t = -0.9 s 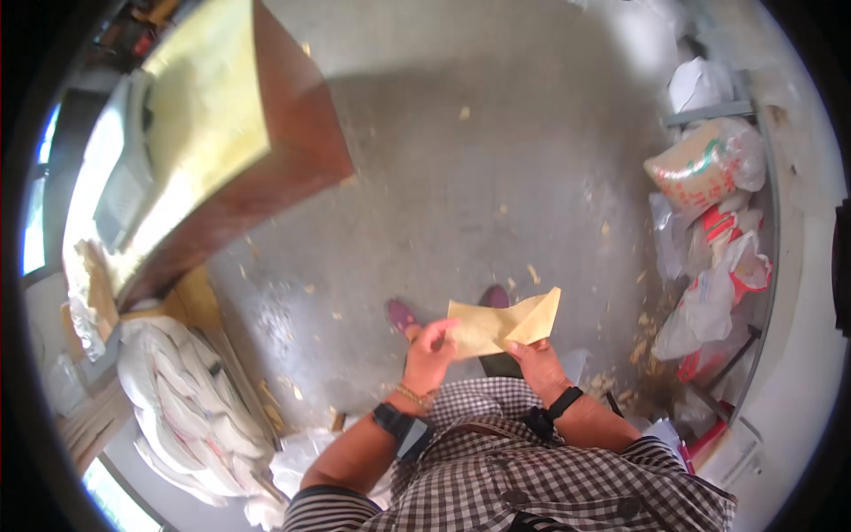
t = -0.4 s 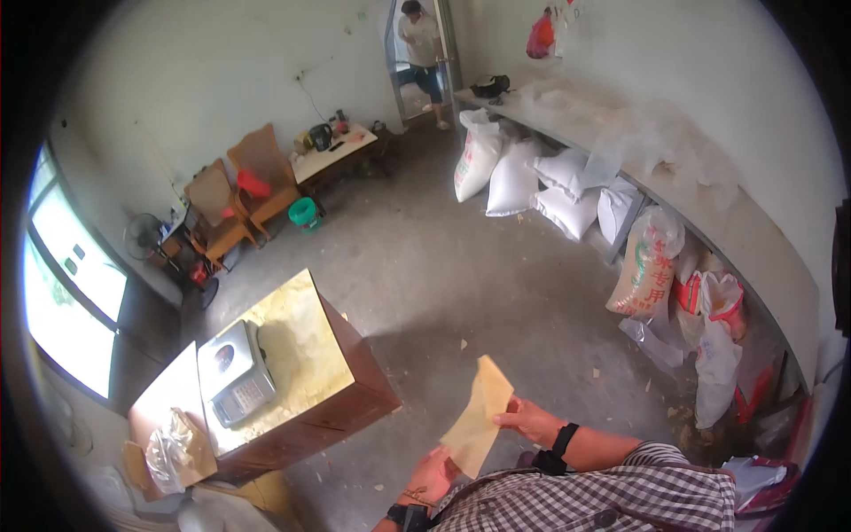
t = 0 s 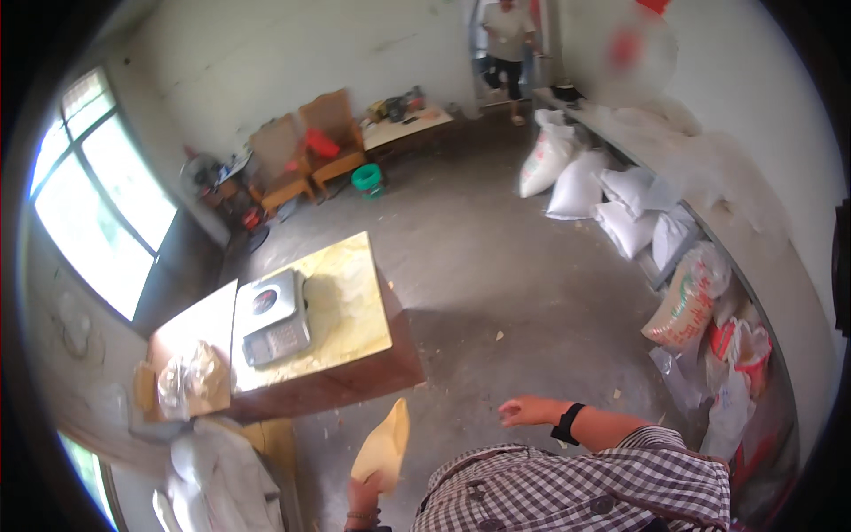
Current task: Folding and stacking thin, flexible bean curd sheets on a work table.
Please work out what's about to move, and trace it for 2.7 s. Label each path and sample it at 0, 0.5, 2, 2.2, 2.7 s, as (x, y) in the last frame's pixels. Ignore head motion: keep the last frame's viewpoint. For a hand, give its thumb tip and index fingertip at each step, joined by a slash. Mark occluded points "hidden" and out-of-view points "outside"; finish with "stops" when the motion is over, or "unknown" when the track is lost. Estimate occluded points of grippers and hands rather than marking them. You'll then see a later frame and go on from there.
thin yellow bean curd sheet: (383, 447) (375, 505) outside outside outside
left hand: (379, 472)/(379, 465) (365, 522)/(364, 522) outside outside outside
right hand: (502, 426)/(498, 410) (455, 431)/(457, 428) (258, 489)/(263, 487) (246, 498)/(251, 498) outside

